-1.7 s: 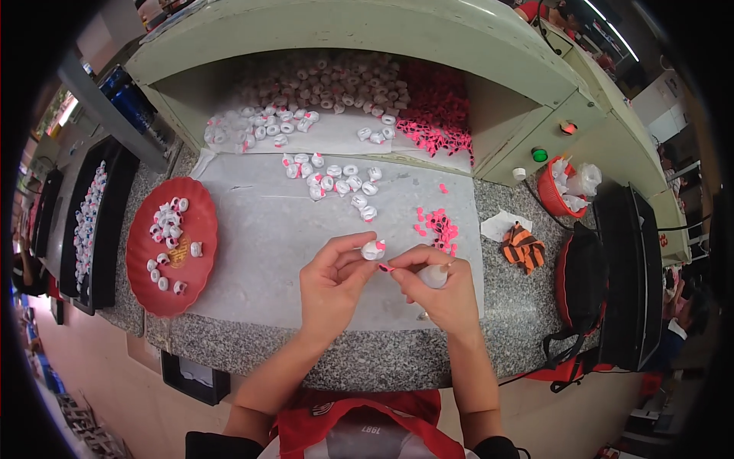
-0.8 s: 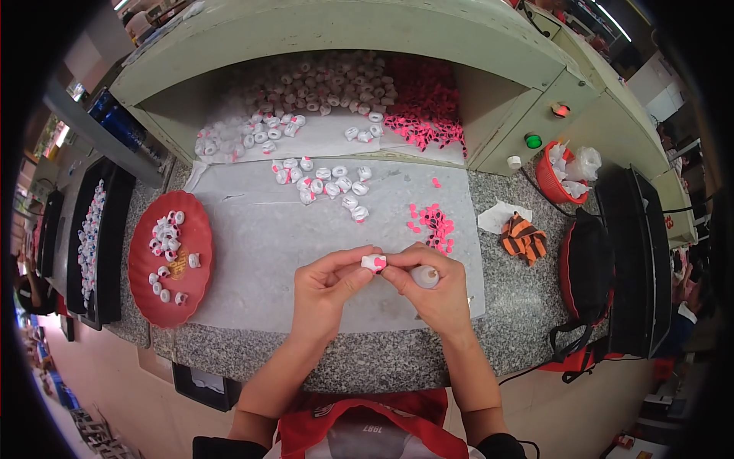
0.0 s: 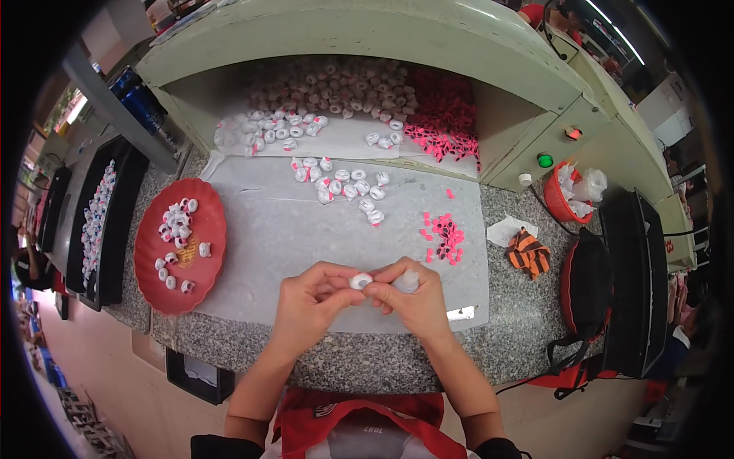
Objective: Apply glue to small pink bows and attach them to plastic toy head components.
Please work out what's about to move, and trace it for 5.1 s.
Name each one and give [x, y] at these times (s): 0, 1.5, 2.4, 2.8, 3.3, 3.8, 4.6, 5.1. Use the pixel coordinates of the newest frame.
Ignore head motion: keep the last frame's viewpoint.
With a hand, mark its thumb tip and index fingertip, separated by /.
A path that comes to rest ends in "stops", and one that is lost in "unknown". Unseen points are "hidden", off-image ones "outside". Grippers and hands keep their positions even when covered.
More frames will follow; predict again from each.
translucent glue bottle: [406, 281] [444, 324] [441, 324] [441, 323] [445, 324] [439, 233] [436, 279] [433, 284]
white toy head: [375, 217] [376, 269] [373, 265] [375, 265] [375, 264] [362, 261] [391, 267] [391, 271]
left hand: [343, 287]/[341, 268] [380, 283]/[372, 256] [374, 280]/[368, 255] [374, 282]/[366, 253] [374, 283]/[365, 252] [366, 274]/[357, 246] [385, 285]/[385, 257] [381, 282]/[386, 258]
right hand: [370, 288]/[375, 275] [430, 320]/[441, 297] [424, 317]/[431, 301] [430, 317]/[435, 298] [431, 316]/[437, 300] [432, 236]/[439, 224] [399, 278]/[404, 269] [396, 283]/[399, 268]

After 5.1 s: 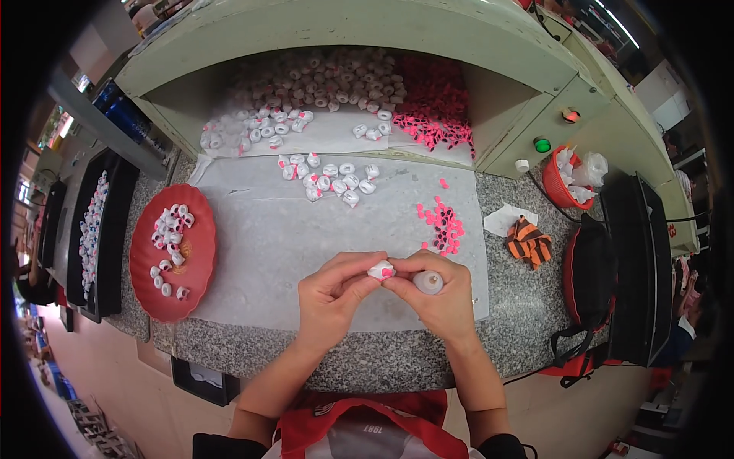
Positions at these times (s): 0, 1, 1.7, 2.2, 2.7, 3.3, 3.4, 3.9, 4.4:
translucent glue bottle: [429, 281] [402, 273] [423, 254] [433, 321] [430, 320] [437, 325] [439, 322] [439, 323] [488, 247]
white toy head: [381, 271] [349, 269] [202, 221] stops
white toy head: [314, 193] [314, 193] [341, 233] [365, 264] [365, 267] [364, 263] [363, 262] [361, 264] [369, 268]
left hand: [374, 280]/[378, 255] [325, 275]/[323, 255] [347, 240]/[345, 216] [367, 277]/[357, 245] [367, 278]/[361, 251] [365, 279]/[357, 247] [365, 278]/[356, 246] [363, 279]/[355, 247] [366, 282]/[361, 251]
right hand: [390, 281]/[393, 265] [369, 279]/[376, 268] [409, 269]/[427, 235] [418, 314]/[426, 296] [415, 315]/[423, 297] [420, 318]/[428, 300] [423, 317]/[430, 299] [424, 315]/[430, 300] [471, 242]/[471, 232]

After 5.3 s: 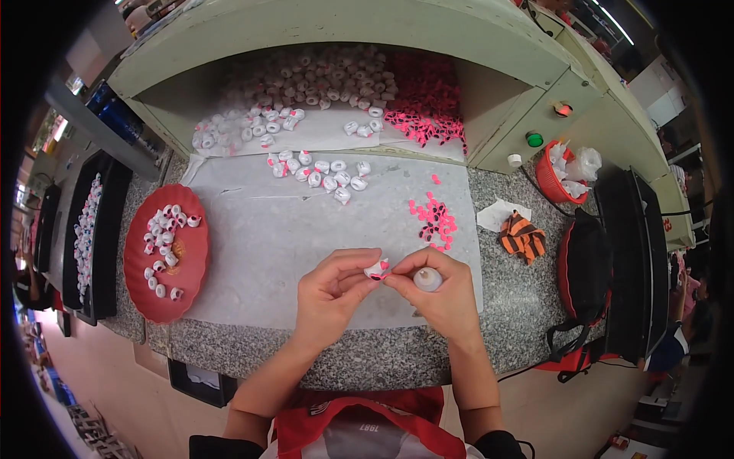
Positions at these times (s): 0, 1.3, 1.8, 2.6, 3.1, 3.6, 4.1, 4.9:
translucent glue bottle: [428, 279] [417, 277] [377, 297] [395, 283] [441, 274] [431, 325] stops
white toy head: [376, 270] [372, 278] [335, 299] hidden hidden hidden hidden hidden
white toy head: [280, 170] [280, 170] [280, 170] [323, 217] [361, 257] [360, 264] stops
left hand: [371, 283]/[372, 255] [368, 290]/[363, 271] [318, 305]/[312, 288] [284, 173]/[265, 166] [357, 268]/[356, 242] [361, 283]/[357, 249] stops
right hand: [392, 280]/[398, 269] [379, 283]/[381, 270] [344, 307]/[341, 287] [368, 287]/[370, 269] [430, 280]/[439, 253] [411, 319]/[422, 298] stops

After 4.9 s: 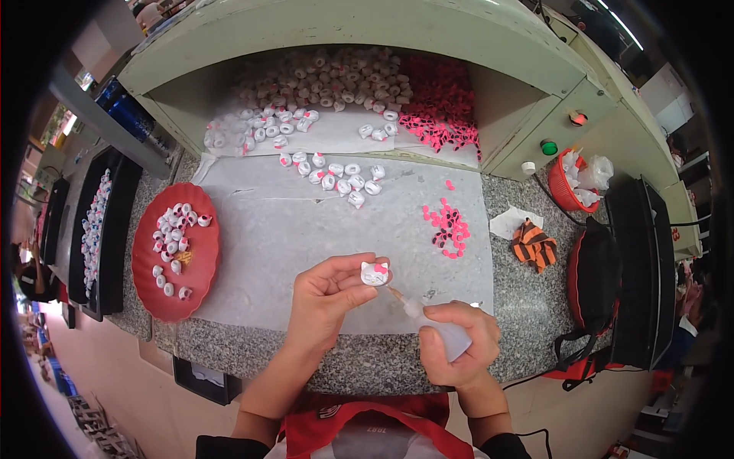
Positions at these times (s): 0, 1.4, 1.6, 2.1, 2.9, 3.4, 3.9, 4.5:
translucent glue bottle: [443, 334] [447, 241] [458, 269] [440, 283] [429, 297] [436, 288] [421, 286] [434, 263]
white toy head: [375, 273] [373, 268] [378, 265] [392, 275] [384, 275] [388, 284] hidden hidden
small pink bow: hidden hidden [419, 253] [392, 280] [385, 280] hidden hidden hidden
left hand: [373, 291]/[370, 255] [371, 285]/[369, 252] [375, 279]/[372, 250] [384, 290]/[386, 258] [371, 275]/[374, 251] [382, 294]/[380, 271] [242, 219]/[235, 200] [339, 254]/[348, 238]
right hand: [424, 326]/[433, 309] [444, 237]/[452, 233] [425, 262]/[429, 254] [400, 285]/[407, 275] [395, 286]/[400, 267] [398, 289]/[399, 277] [386, 290]/[390, 270] [429, 282]/[445, 249]

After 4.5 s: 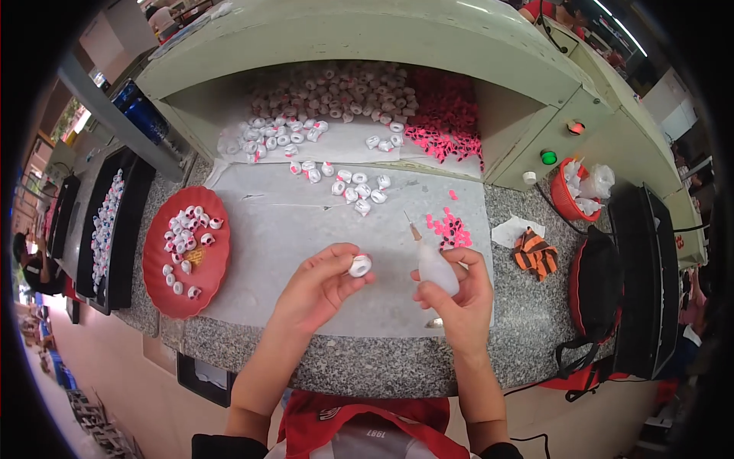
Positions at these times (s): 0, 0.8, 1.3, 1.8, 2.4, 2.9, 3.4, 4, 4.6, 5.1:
translucent glue bottle: [436, 269] [441, 322] [444, 324] [447, 327] [454, 325] [450, 322] [509, 237] [497, 326] [575, 293] [459, 262]
white toy head: [360, 266] [376, 272] [375, 271] [377, 272] [374, 269] [378, 272] [394, 278] [449, 307] [401, 290] [374, 273]
white tissue: [514, 231] [514, 231] [514, 231] [514, 231] [514, 231] [514, 231] [526, 229] [460, 305] [535, 266] [536, 257]
orange and black striped cloth: [534, 254] [534, 254] [534, 254] [534, 254] [534, 254] [534, 254] [534, 254] [456, 277] [519, 278] [553, 270]
left hand: [346, 257]/[354, 243] [374, 284]/[373, 256] [372, 282]/[373, 256] [376, 288]/[373, 257] [373, 287]/[366, 253] [378, 289]/[374, 256] [385, 287]/[391, 261] [447, 317]/[451, 288] [397, 304]/[399, 272] [371, 287]/[367, 257]
right hand: [430, 287]/[446, 256] [427, 317]/[434, 300] [426, 318]/[436, 302] [429, 320]/[439, 303] [439, 319]/[447, 303] [435, 315]/[440, 302] [506, 239]/[517, 234] [470, 310]/[478, 303] [555, 268]/[558, 265] [451, 267]/[459, 256]

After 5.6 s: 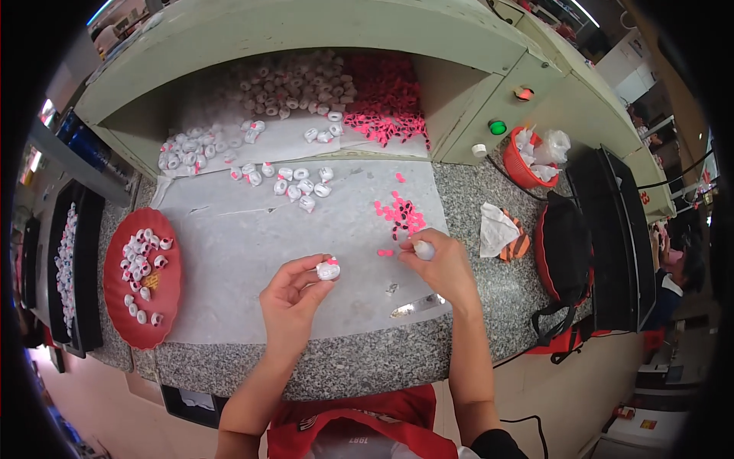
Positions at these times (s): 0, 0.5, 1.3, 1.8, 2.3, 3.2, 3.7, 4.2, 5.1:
translucent glue bottle: [423, 250] [420, 256] [356, 281] [355, 286] hidden hidden hidden hidden hidden
white toy head: [328, 270] [334, 273] [318, 281] [320, 284] hidden hidden hidden hidden hidden
small pink bow: [385, 252] [386, 253] [318, 287] hidden hidden hidden hidden hidden hidden
left hand: [327, 286]/[320, 260] [332, 287]/[324, 262] [320, 294]/[317, 269] [307, 294]/[309, 274] [303, 296]/[308, 280] [296, 297]/[301, 281] [305, 313]/[298, 294] [302, 309]/[296, 297] [300, 312]/[292, 296]
right hand: [406, 255]/[413, 244] [390, 260]/[394, 252] [340, 290]/[347, 271] [337, 289]/[345, 281] [332, 287]/[341, 282] [337, 293]/[340, 278] [336, 296]/[337, 282] [330, 297]/[331, 286] [331, 298]/[331, 289]

